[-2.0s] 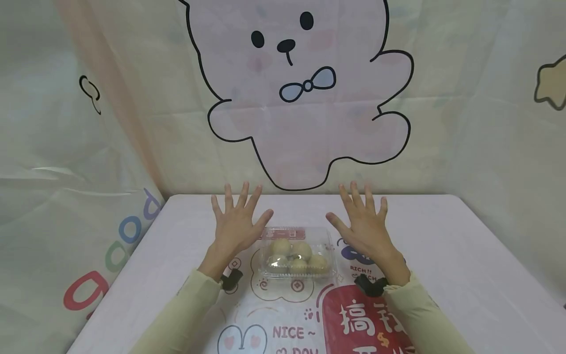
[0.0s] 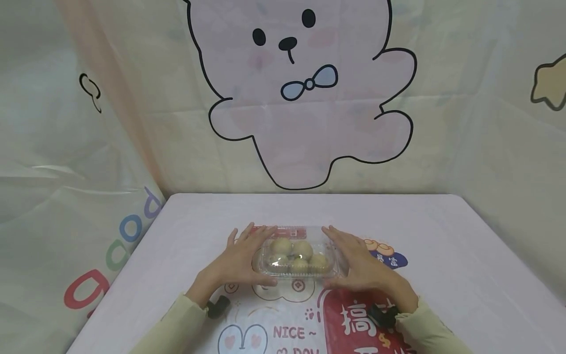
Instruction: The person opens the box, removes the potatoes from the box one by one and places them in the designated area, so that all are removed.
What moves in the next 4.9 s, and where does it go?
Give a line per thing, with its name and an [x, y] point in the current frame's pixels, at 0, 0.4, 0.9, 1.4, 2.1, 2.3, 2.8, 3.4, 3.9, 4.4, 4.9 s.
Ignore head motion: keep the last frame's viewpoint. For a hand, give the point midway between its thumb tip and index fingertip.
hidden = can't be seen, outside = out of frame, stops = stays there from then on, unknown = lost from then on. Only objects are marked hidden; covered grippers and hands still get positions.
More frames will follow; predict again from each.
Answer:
clear plastic clamshell box: [297, 254] [297, 250] [297, 243] [297, 239] stops
small yellow potato: [319, 264] [318, 258] [317, 250] [316, 245] stops
left hand: [280, 255] [281, 251] [279, 243] unknown
right hand: [327, 258] [326, 252] [325, 243] [325, 237] [319, 239] stops

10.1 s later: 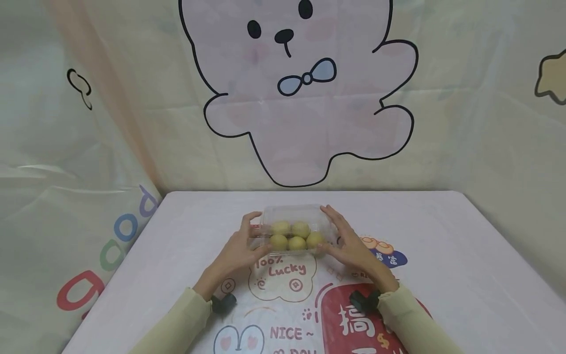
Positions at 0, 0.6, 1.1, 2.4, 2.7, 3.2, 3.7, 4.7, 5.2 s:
right hand: [323, 227] [324, 219] [323, 213] [325, 200] [324, 200] [323, 202] [323, 205] [324, 208] [324, 218]

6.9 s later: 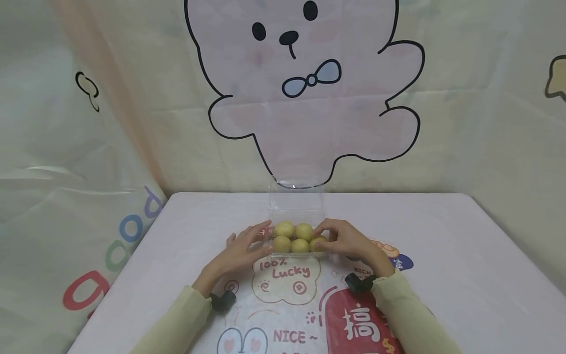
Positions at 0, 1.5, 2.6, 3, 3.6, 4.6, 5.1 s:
small yellow potato: [318, 244] [319, 243] [318, 240] [317, 238] [316, 234] [303, 235] [299, 240]
right hand: [317, 244] [315, 245] [315, 242] [316, 239] [314, 235] [303, 237] [298, 241]

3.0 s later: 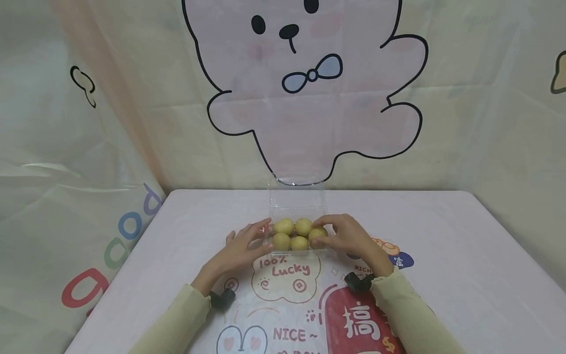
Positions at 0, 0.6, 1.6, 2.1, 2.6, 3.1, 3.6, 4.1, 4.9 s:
small yellow potato: [317, 236] [316, 232] [303, 234] [299, 238] [297, 239] [294, 242] [293, 244] [288, 253] [282, 276]
right hand: [316, 237] [315, 233] [303, 235] [299, 240] [296, 244] [293, 244] [291, 245] [287, 255] [278, 278]

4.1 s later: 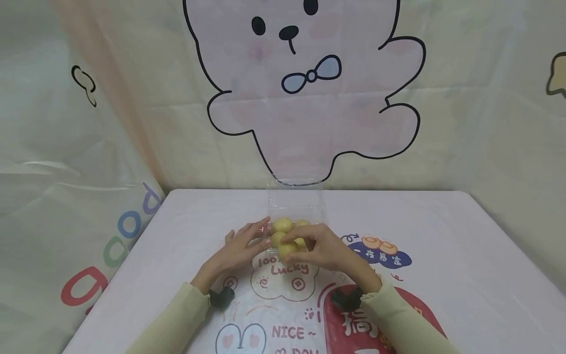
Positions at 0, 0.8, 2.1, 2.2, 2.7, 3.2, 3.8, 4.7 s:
small yellow potato: [287, 252] [282, 274] [281, 281] stops
right hand: [286, 253] [278, 276] [278, 282] [278, 282] [278, 282] [277, 281] [277, 277] [291, 249]

